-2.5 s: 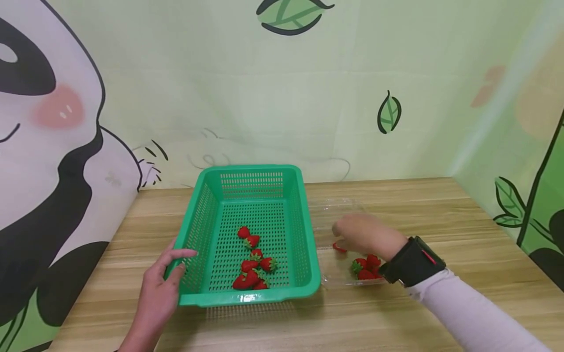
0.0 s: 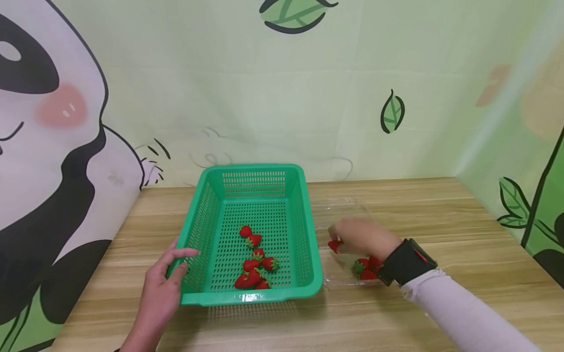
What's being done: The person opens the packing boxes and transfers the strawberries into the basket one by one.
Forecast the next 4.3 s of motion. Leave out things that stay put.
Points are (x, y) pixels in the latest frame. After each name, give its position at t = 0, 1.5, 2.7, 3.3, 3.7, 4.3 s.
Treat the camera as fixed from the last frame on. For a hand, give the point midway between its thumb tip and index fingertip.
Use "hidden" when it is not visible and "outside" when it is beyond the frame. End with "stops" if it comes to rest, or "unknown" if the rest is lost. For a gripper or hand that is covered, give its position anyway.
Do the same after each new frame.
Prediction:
red strawberry: (335, 245) (313, 227) (284, 231) (274, 239) (269, 242) (258, 247)
left hand: (196, 249) (189, 240) stops
right hand: (331, 242) (310, 225) (285, 229) (278, 234) (273, 237) (266, 240)

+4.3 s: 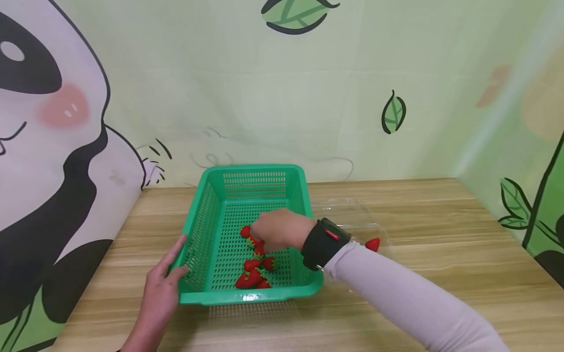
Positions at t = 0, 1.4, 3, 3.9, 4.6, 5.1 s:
red strawberry: (259, 247) hidden (271, 251) stops
right hand: (267, 240) (261, 239) (330, 237) (353, 251) stops

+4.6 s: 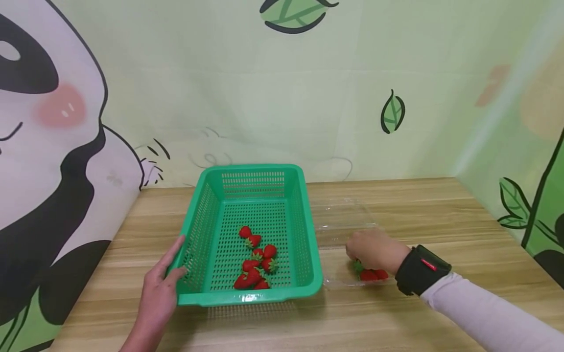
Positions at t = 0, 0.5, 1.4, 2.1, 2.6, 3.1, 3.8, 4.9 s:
red strawberry: (360, 265) (359, 264) (354, 254) (353, 242) (345, 239) (329, 233) (299, 231) (270, 242)
right hand: (352, 254) (351, 254) (349, 250) (345, 243) (337, 239) (323, 234) (296, 234) (274, 236)

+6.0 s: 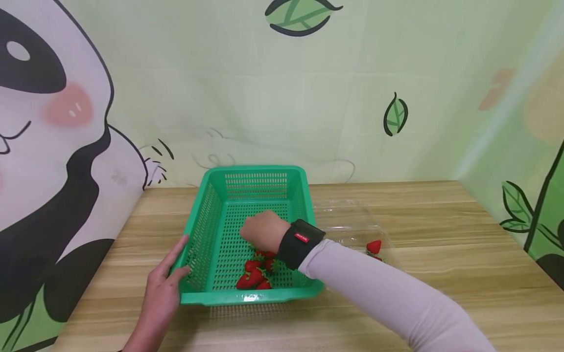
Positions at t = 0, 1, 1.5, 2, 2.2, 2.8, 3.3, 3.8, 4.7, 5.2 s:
right hand: (257, 234) (259, 233) (269, 226) (285, 226) (290, 228) (316, 226) (336, 226) (350, 231) (355, 262) (359, 264)

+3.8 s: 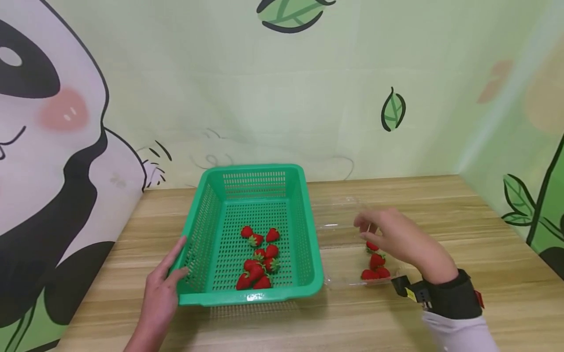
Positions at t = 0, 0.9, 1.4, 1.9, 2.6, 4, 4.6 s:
red strawberry: (368, 275) (368, 275) (371, 276) (361, 264) (349, 247) (330, 238) (297, 238)
right hand: (349, 229) (355, 260) (358, 261) (353, 259) (338, 249) (317, 238) (291, 236)

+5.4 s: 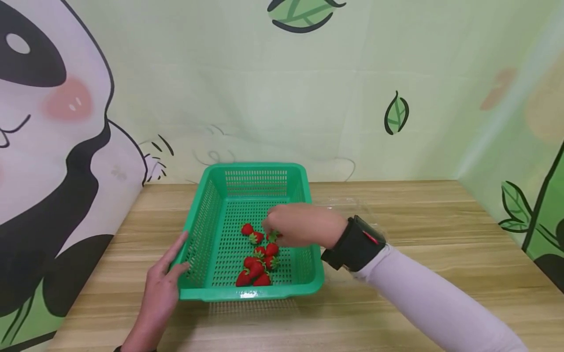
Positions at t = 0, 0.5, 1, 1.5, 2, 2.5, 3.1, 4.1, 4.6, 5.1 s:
red strawberry: (274, 236) (262, 236) hidden hidden hidden (267, 239) stops
right hand: (273, 237) (266, 231) (264, 229) (265, 228) (264, 225) (274, 222) (316, 224) (362, 244) stops

